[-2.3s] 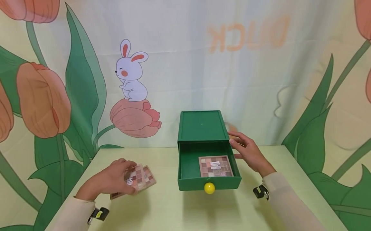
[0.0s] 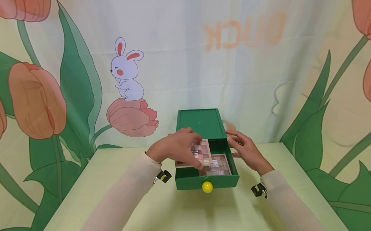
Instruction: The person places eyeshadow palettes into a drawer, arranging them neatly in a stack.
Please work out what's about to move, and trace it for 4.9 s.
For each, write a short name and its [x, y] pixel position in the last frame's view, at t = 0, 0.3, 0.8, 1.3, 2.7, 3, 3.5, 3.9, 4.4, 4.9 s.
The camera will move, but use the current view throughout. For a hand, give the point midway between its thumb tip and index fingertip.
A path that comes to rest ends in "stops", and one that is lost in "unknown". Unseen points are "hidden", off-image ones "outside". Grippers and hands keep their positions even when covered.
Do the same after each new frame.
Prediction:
eyeshadow palette: [195, 154] [202, 155] [206, 158] [209, 160] [215, 164] stops
left hand: [201, 151] [207, 151] [210, 155] [212, 158] [216, 163] [216, 162] [216, 162] [214, 152] [202, 147] [186, 144]

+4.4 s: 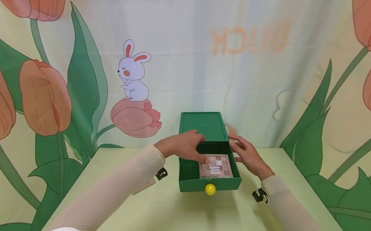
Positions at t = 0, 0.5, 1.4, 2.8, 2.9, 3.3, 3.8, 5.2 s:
eyeshadow palette: [143, 185] [143, 185] [143, 185] [142, 178] stops
left hand: [205, 148] [189, 145] [161, 155] [148, 172] [149, 172] [148, 174] stops

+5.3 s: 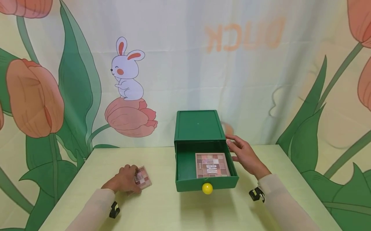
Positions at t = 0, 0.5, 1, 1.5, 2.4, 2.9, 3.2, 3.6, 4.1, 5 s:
eyeshadow palette: [138, 178] [138, 179] [137, 176] [142, 166] [160, 157] [175, 153] [187, 153] [195, 155] [205, 159] [211, 163]
left hand: [144, 176] [144, 175] [142, 171] [147, 162] [166, 155] [179, 152] [190, 151] [198, 153] [207, 156] [211, 160]

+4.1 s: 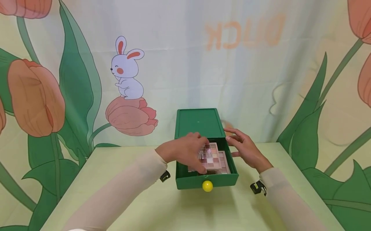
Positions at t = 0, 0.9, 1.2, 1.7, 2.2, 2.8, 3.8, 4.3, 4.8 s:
eyeshadow palette: [205, 157] [211, 161] stops
left hand: [206, 154] [211, 158] [212, 158] [213, 158] [213, 158] [212, 152] [210, 157] [210, 168] [212, 179]

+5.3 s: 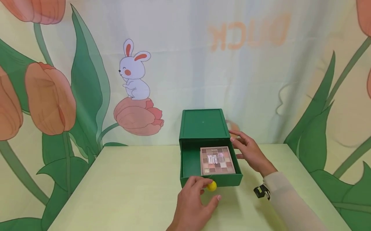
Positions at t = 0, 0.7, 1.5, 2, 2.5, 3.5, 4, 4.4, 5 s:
eyeshadow palette: [217, 160] [217, 160] [216, 158] [215, 153] [214, 147] hidden hidden hidden hidden
green drawer with yellow knob: [210, 166] [210, 166] [209, 164] [208, 161] [207, 157] [207, 152] stops
left hand: [216, 183] [213, 180] [211, 176] [210, 171] [209, 163] [207, 150] [206, 146] stops

